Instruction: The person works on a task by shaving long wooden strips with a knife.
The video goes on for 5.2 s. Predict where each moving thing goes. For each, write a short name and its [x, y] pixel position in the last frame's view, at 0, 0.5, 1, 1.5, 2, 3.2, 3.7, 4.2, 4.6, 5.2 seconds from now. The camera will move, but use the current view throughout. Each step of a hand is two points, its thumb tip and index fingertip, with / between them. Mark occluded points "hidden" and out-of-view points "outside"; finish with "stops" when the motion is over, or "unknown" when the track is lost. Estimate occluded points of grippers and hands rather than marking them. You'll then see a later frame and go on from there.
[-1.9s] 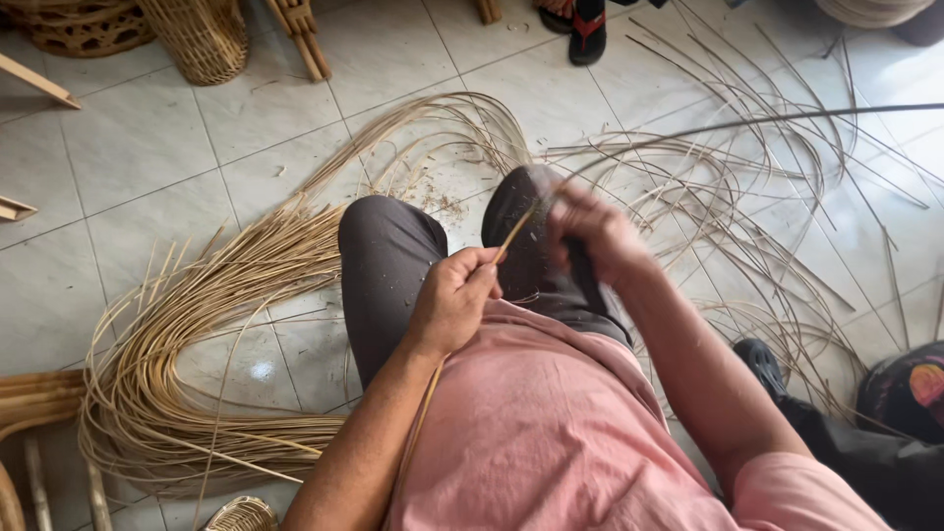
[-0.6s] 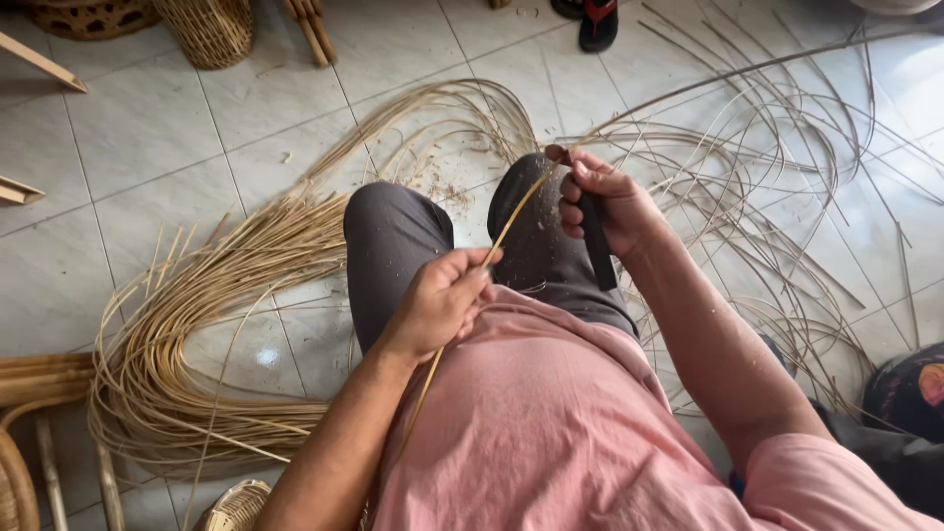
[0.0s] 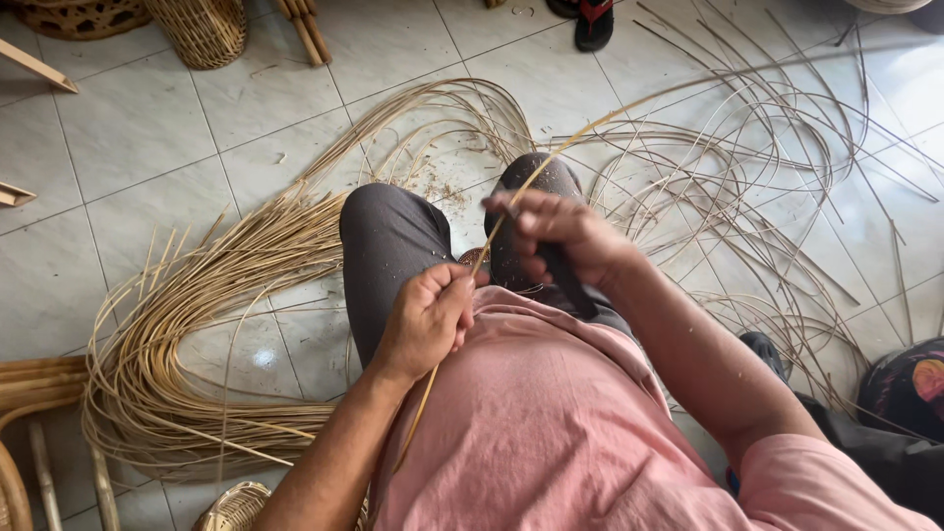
black-handled knife: [534, 236] [574, 199] [588, 167] [605, 147] [584, 184] [595, 191] [573, 219] [567, 229] [599, 198] [617, 181]
long thin rattan strip: [537, 173] [554, 176] [558, 158] [577, 172] [566, 194] [565, 189] [560, 187] [554, 179] [572, 171] [583, 178]
left hand: [469, 280]/[485, 287] [469, 297]/[485, 300] [464, 307]/[481, 313] [441, 346]/[460, 350] [505, 313]/[512, 289] [486, 287]/[489, 289] [511, 248]/[516, 271] [508, 254]/[511, 281] [506, 258]/[511, 286] [499, 278]/[502, 305]
right hand: [524, 217]/[501, 206] [557, 182]/[540, 174] [581, 154]/[559, 136] [603, 127]/[578, 152] [582, 137]/[557, 174] [590, 166]/[572, 174] [565, 207]/[536, 191] [559, 208]/[550, 188] [581, 190]/[571, 152] [616, 166]/[598, 157]

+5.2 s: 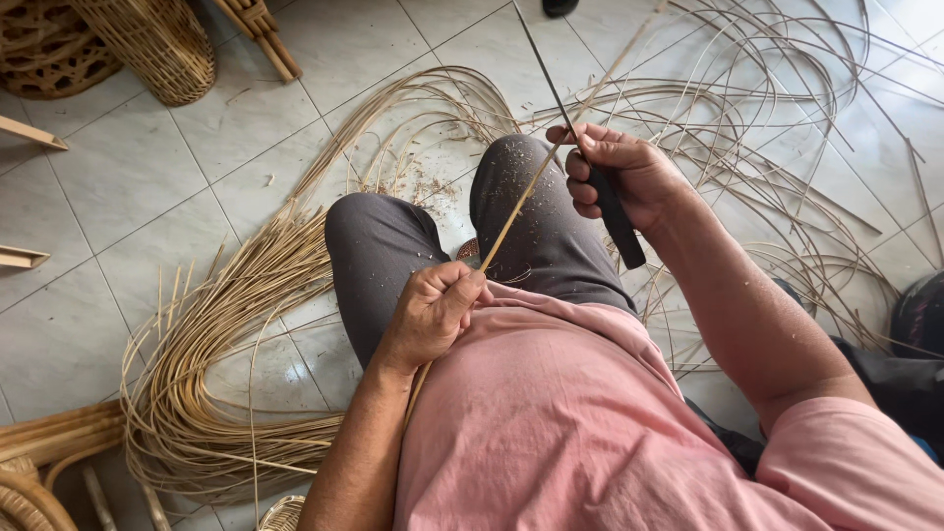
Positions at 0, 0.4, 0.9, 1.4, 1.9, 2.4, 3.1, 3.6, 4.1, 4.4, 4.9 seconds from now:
black-handled knife: [584, 156] [559, 217] [572, 164] [602, 138] [625, 111] [556, 199] [576, 201] [590, 187] [614, 126] [624, 134] [583, 152]
long thin rattan strip: [547, 159] [534, 157] [542, 149] [570, 133] [596, 105] [597, 119] [572, 144] [566, 146] [576, 150] [594, 179] [553, 163]
left hand: [479, 275]/[486, 301] [477, 269]/[486, 293] [478, 271]/[487, 297] [480, 278]/[487, 304] [516, 214]/[513, 224] [536, 202]/[539, 233] [507, 232]/[510, 260] [502, 239]/[500, 267] [494, 274]/[496, 304] [508, 288]/[510, 308] [522, 245]/[517, 264]
right hand: [581, 141]/[561, 135] [547, 202]/[527, 172] [566, 165]/[555, 136] [599, 123]/[588, 105] [626, 87]/[608, 86] [552, 180]/[526, 169] [560, 174]/[542, 162] [562, 160]/[548, 174] [615, 102]/[574, 116] [616, 110]/[588, 129] [568, 111]/[537, 138]

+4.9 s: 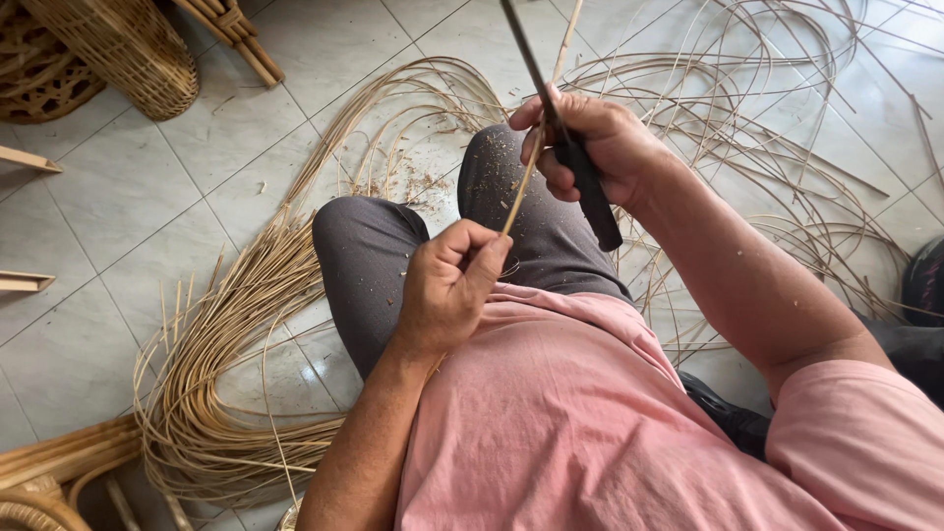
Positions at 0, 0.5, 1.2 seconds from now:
black-handled knife: [565, 140] [537, 187] [525, 255]
long thin rattan strip: [534, 155] [511, 152] [500, 160]
left hand: [506, 242]/[502, 262] [486, 238]/[496, 247] [481, 245]/[489, 257]
right hand: [547, 98]/[517, 129] [527, 188]/[498, 169] [519, 233]/[490, 198]

